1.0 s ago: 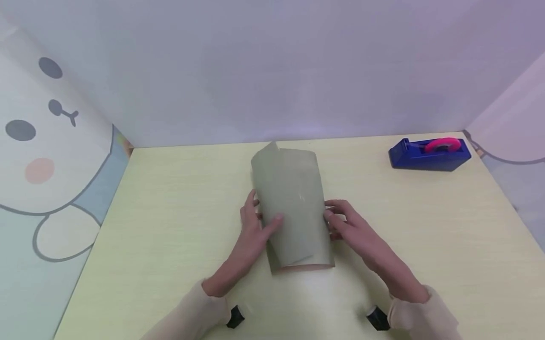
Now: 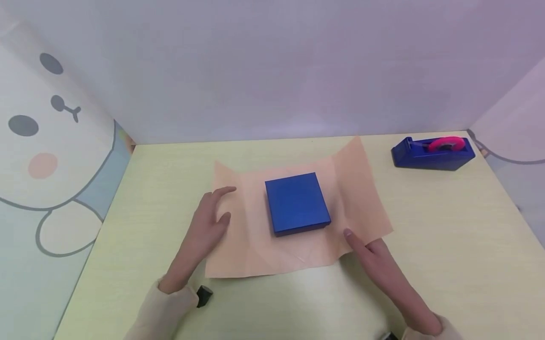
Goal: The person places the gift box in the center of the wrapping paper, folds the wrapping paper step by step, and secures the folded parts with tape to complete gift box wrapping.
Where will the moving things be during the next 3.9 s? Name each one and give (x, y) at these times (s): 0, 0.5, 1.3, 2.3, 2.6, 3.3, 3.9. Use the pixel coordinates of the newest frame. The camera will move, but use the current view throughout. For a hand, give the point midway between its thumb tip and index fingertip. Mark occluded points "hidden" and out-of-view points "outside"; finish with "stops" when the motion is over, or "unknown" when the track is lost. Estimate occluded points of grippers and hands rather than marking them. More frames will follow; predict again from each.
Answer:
green and peach wrapping paper: (296, 217) (294, 217) (305, 214) (305, 215) (302, 213) (277, 214) (277, 214)
blue gift box: (297, 203) (297, 203) (301, 200) (302, 202) (278, 205) stops
left hand: (229, 202) (232, 200) (281, 216) (283, 220) stops
right hand: (348, 226) (349, 227) (364, 226) (364, 227) (362, 224) (307, 236) (302, 235)

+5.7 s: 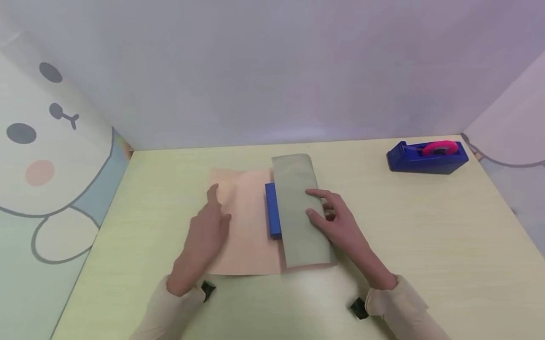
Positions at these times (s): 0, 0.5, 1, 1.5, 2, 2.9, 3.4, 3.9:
green and peach wrapping paper: (278, 216) (287, 215) (296, 211) (295, 212) (294, 210) (294, 211) (293, 210) hidden
left hand: (221, 202) (252, 177) (284, 181) (296, 206) (286, 232) (280, 221) (293, 203) unknown

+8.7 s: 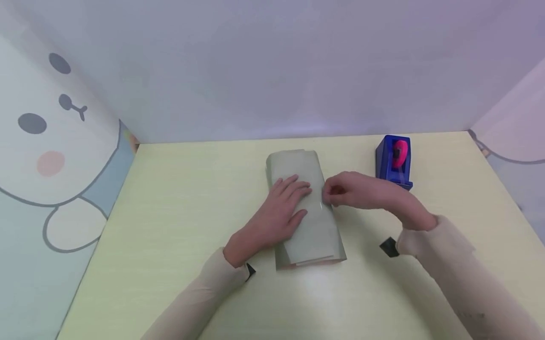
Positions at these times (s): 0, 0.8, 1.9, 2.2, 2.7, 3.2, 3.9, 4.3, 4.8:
left hand: (310, 202) (312, 206) (311, 206) (314, 206) (303, 211) (307, 225) (301, 223) (300, 219) (314, 222)
right hand: (330, 204) (330, 200) (338, 198) (343, 204) (345, 221) (315, 247) (331, 242) (336, 242) (337, 243)

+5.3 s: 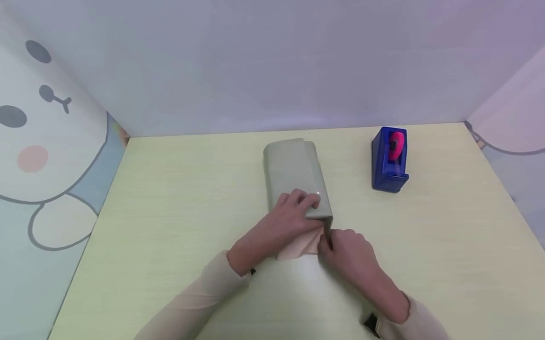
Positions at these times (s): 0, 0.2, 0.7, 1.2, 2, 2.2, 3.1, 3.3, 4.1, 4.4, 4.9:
left hand: (314, 227) (314, 227) (314, 223) (316, 225) (315, 224) (315, 224) (311, 218) (313, 222) (293, 216) (280, 217) (273, 250)
right hand: (332, 247) (334, 253) (336, 253) (334, 248) (335, 233) (335, 242) (299, 254) (292, 245) (303, 219) (304, 213) (303, 211)

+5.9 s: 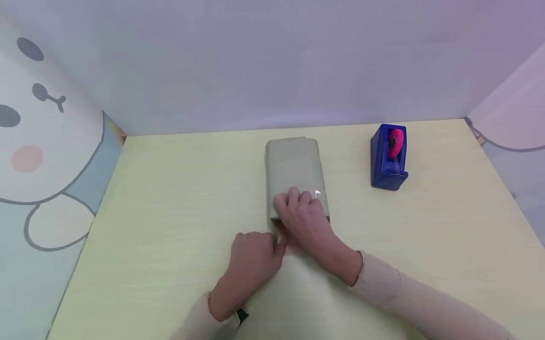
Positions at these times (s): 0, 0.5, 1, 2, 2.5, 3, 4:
left hand: (272, 249) (267, 232) (266, 237) (268, 229) (275, 209) stops
right hand: (288, 212) (294, 207) (294, 206) (294, 208) (295, 208) (309, 219) (312, 247)

